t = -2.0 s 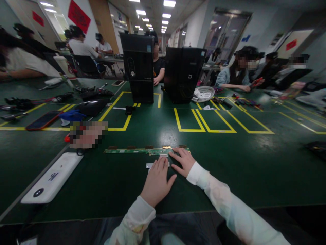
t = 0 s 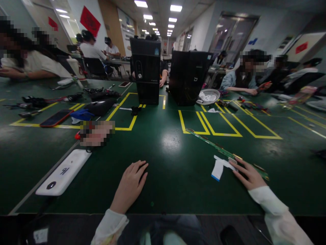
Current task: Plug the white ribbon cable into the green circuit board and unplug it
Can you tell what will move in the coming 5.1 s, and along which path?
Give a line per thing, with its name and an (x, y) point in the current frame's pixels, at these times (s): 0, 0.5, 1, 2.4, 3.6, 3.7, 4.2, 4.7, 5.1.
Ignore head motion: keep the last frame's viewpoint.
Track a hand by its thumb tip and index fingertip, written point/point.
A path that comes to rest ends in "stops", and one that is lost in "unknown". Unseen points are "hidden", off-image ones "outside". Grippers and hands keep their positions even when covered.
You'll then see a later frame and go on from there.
long green circuit board: (224, 152) (236, 152) (247, 152) (259, 147) (256, 146) (256, 147) (248, 148) (247, 147) (237, 144)
white ribbon cable: (220, 165) (225, 159) (230, 153) (178, 143) (150, 173) stops
left hand: (146, 173)/(149, 164) (146, 173)/(149, 164) (146, 173)/(149, 164) (145, 173)/(149, 164) (150, 179)/(156, 170) stops

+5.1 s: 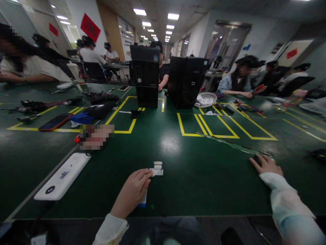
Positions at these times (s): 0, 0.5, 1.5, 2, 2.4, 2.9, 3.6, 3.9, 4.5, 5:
long green circuit board: (235, 146) (200, 144) (162, 151) (161, 150) (156, 149) stops
white ribbon cable: (150, 176) (150, 175) (150, 176) (150, 176) (150, 175) (151, 174) (158, 169) stops
left hand: (150, 180)/(155, 173) (150, 180)/(155, 173) (150, 180)/(154, 172) (150, 180)/(155, 173) (151, 180)/(155, 172) (155, 185)/(161, 176) (170, 172)/(172, 164) (171, 169)/(174, 161) stops
right hand: (252, 158)/(256, 155) (222, 156)/(223, 146) (189, 161)/(191, 151) (186, 162)/(183, 153) (179, 161)/(177, 152) (178, 160)/(173, 151) stops

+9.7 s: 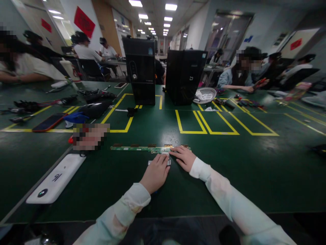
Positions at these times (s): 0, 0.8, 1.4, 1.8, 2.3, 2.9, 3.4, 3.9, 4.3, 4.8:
long green circuit board: (151, 150) (151, 151) (150, 151) (149, 150) (155, 152) (225, 155) (252, 155) (256, 151) (259, 147) (259, 147)
white ribbon cable: (156, 169) (157, 167) (155, 169) (155, 170) (163, 172) (227, 172) (249, 168) (243, 154) (239, 144) (239, 148)
left hand: (169, 166)/(170, 158) (168, 164)/(168, 154) (134, 171)/(133, 162) stops
right hand: (177, 160)/(169, 153) (176, 153)/(168, 151) (167, 166)/(163, 155) (167, 166)/(163, 156) (175, 166)/(170, 158) (241, 173)/(234, 164) (264, 171)/(258, 167) unknown

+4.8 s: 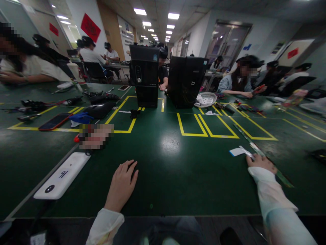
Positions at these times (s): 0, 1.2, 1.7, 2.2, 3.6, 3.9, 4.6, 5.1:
long green circuit board: (256, 148) (256, 148) (256, 148) (256, 148) (235, 152) (221, 151) (173, 152) (157, 153)
white ribbon cable: (238, 151) (157, 165) (153, 177) (147, 180) stops
right hand: (248, 154)/(253, 155) (171, 164)/(166, 156) (168, 173)/(161, 164) (168, 172)/(163, 158) (236, 164)/(240, 157) (231, 166)/(230, 156) (188, 163)/(184, 152) (170, 165)/(168, 154)

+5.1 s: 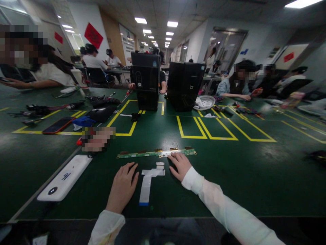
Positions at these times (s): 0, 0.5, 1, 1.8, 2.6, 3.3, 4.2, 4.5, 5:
white ribbon cable: (147, 181) (147, 181) (147, 181) (158, 172) (158, 173) (158, 172) (159, 172) (159, 172) (162, 174)
left hand: (138, 173)/(138, 164) (138, 173)/(137, 164) (146, 175)/(148, 166) (175, 178)/(173, 166) (175, 177)/(174, 166) (177, 176)/(174, 165) (175, 177)/(175, 165) (176, 176)/(175, 164) (168, 171)/(170, 163)
right hand: (170, 167)/(168, 156) (181, 155)/(175, 150) (180, 164)/(175, 157) unknown

